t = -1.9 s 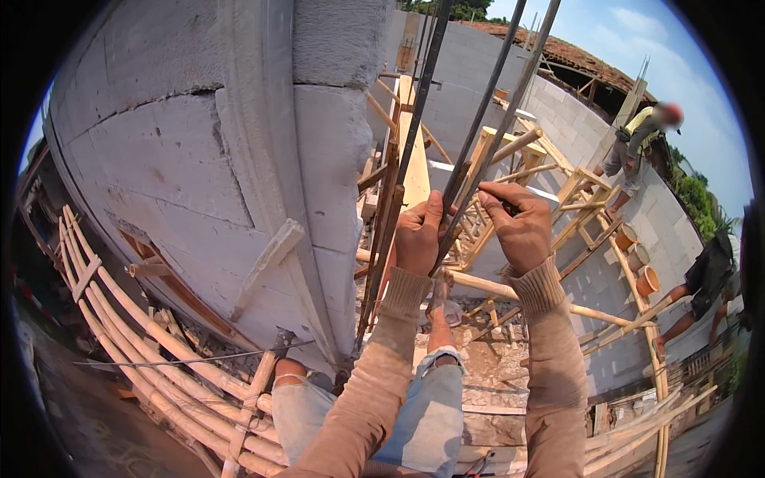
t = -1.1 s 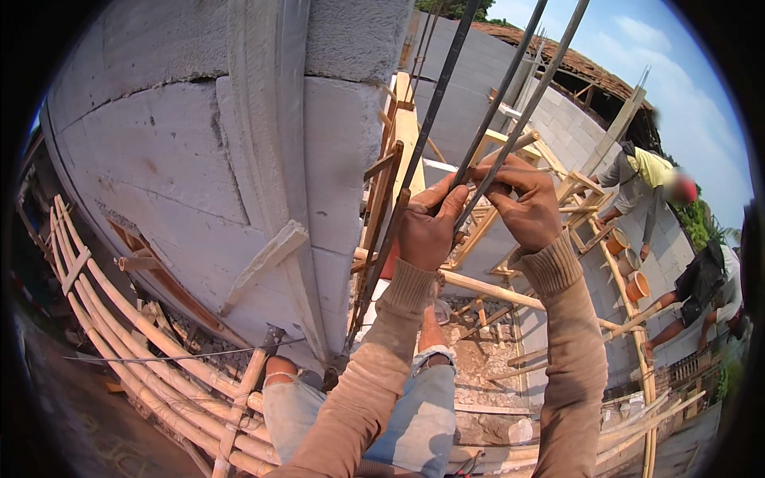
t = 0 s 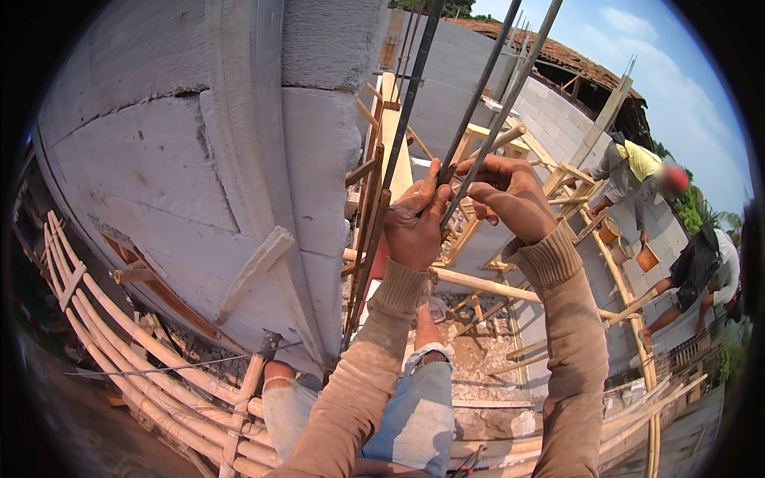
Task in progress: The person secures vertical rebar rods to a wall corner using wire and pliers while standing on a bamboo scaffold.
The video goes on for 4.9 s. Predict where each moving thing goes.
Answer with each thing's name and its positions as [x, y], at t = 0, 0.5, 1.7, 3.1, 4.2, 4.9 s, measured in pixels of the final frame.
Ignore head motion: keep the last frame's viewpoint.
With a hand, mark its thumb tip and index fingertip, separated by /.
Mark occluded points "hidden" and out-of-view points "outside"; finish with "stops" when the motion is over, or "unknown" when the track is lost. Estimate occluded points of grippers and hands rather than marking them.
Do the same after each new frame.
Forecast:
pliers with black and orange handles: [470, 460] [470, 460] [470, 460] [470, 460] [470, 460] [510, 423]
thin tie wire: [455, 174] [452, 178] [454, 177] [436, 185] [443, 184] [443, 184]
left hand: [448, 191]/[434, 161] [419, 187]/[428, 163] [445, 175]/[441, 186] [420, 174]/[424, 184] [396, 156]/[399, 165] [407, 163]/[411, 167]
right hand: [467, 182]/[459, 179] [464, 178]/[456, 176] [460, 183]/[452, 183] [451, 193]/[453, 180] [482, 431]/[502, 426] [485, 445]/[488, 439]

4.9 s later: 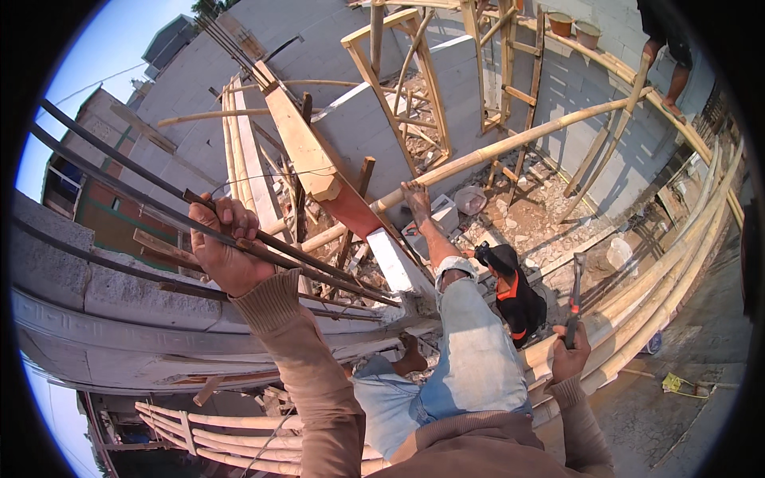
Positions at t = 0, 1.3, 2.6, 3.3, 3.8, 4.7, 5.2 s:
pliers with black and orange handles: [574, 306] [248, 168] [262, 170] [290, 194] [268, 190] [280, 158] [277, 140]
thin tie wire: [233, 186] [223, 193] [237, 188] [258, 188] [248, 188] [251, 179] [244, 179]
left hand: [197, 206]/[210, 198] [216, 194]/[231, 196] [223, 195]/[233, 197] [219, 200]/[231, 191] [224, 196]/[234, 193] stops
right hand: [559, 344]/[559, 335] [388, 128]/[374, 108] [377, 147]/[378, 128] [325, 217]/[347, 203] [351, 191]/[325, 155] [353, 140]/[361, 127] [354, 103]/[336, 58]

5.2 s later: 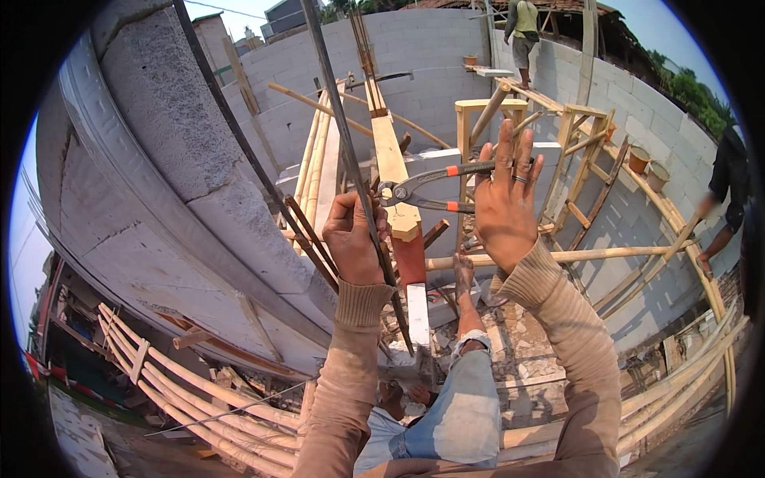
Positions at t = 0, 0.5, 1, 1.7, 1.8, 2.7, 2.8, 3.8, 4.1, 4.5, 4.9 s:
pliers with black and orange handles: [448, 189] [448, 183] [444, 185] [449, 200] [450, 204] [439, 202] [429, 204] [434, 209] [437, 217] stops
left hand: [366, 197]/[368, 201] [362, 198]/[368, 199] [358, 194]/[363, 198] [359, 178]/[372, 173] [359, 182]/[370, 177] [357, 188]/[362, 192] [351, 192]/[357, 197] [353, 199]/[360, 199] [359, 200]/[363, 195] [357, 199]/[362, 193] [338, 211]/[354, 192]
right hand: [486, 184]/[491, 145] [492, 171]/[492, 143] [493, 192]/[491, 180] [459, 229]/[470, 203] [458, 232]/[467, 208] [470, 207]/[459, 183] [461, 211]/[448, 191] [473, 228]/[475, 232] [464, 238]/[471, 238] [449, 246]/[464, 235] [450, 244]/[464, 236]

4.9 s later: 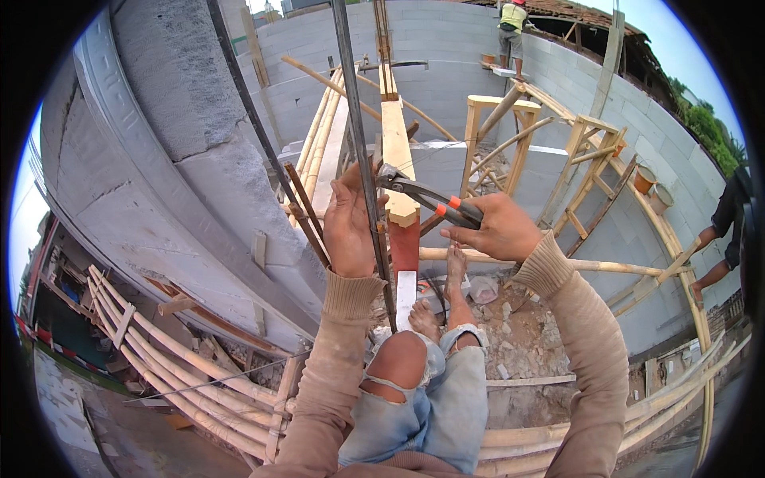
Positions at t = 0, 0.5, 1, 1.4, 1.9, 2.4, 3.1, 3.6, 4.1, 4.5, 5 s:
pliers with black and orange handles: [440, 202] [439, 207] [522, 304] [530, 421] [528, 440] [529, 439] hidden hidden hidden hidden hidden
left hand: [341, 184]/[359, 168] [411, 266]/[353, 228] [365, 367]/[357, 357] [369, 408]/[367, 406] [302, 429]/[291, 420] [306, 429]/[304, 428] [363, 434]/[358, 430] [361, 432]/[336, 410] [373, 426]/[368, 415] [396, 424]/[389, 414] [405, 405]/[390, 378]
right hand: [451, 232]/[466, 227] [456, 232]/[472, 228] [511, 321]/[516, 319] [520, 429]/[525, 431] [517, 445]/[530, 452] [515, 436]/[532, 440] [372, 443]/[374, 412] [466, 402]/[462, 409] [531, 387]/[534, 383] [533, 387]/[540, 378] [443, 414]/[440, 404]

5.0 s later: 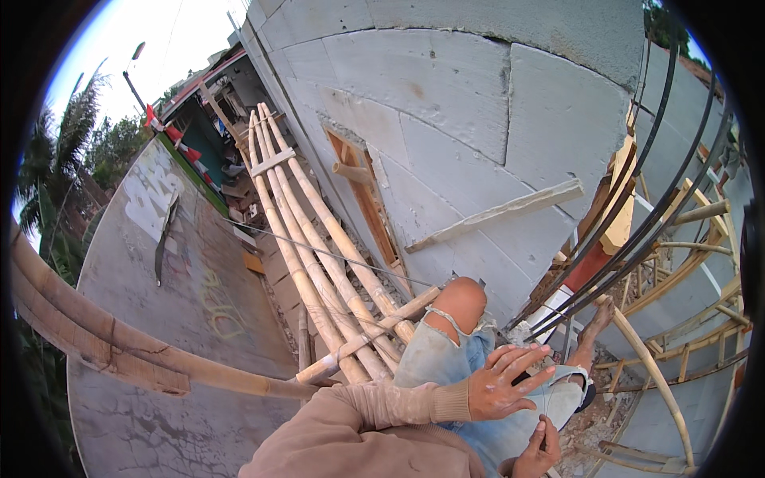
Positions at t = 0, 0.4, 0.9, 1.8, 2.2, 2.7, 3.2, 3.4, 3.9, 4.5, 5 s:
thin tie wire: [544, 404] [525, 394] [524, 384] [521, 391] [518, 384] [513, 379] [498, 374] [487, 364] [482, 351] [482, 349] [518, 323]
left hand: [532, 396]/[545, 365] [524, 379]/[533, 373] [520, 382]/[528, 375] [515, 389]/[524, 368] [516, 385]/[524, 376] [514, 376]/[518, 379] [496, 306]/[503, 312] [473, 279]/[481, 285] [456, 255]/[465, 262] [461, 250]/[470, 258] [502, 279]/[509, 285]
right hand: [535, 426]/[538, 417] [526, 413]/[523, 407] [521, 409]/[531, 389] [523, 402]/[531, 389] [519, 396]/[525, 384] [512, 397]/[518, 385] [498, 410]/[494, 408] [494, 422]/[487, 421] [499, 431]/[492, 440] [494, 434]/[495, 443] [532, 398]/[551, 388]

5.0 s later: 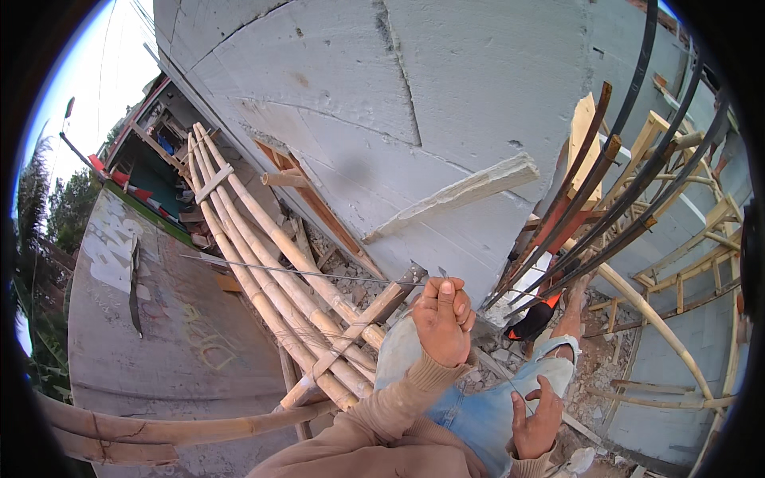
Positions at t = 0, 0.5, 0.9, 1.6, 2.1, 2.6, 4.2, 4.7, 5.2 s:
thin tie wire: [480, 329] [525, 374] [546, 318] [540, 298] [533, 299] [531, 288] [533, 288] [538, 281] [544, 282]
left hand: [451, 281]/[462, 286] [518, 344]/[522, 340] [506, 303]/[507, 296] [504, 279]/[519, 277] [500, 278]/[520, 270] [508, 282]/[520, 272] [522, 290]/[526, 274] [527, 284]/[533, 270] [529, 275]/[538, 273]
right hand: [520, 394]/[540, 379] [535, 399]/[534, 389] [572, 353]/[574, 344] [550, 323]/[549, 316] [545, 315]/[543, 311] [545, 294]/[546, 294] [543, 298]/[542, 285] [549, 292]/[544, 282] [556, 293]/[553, 292]

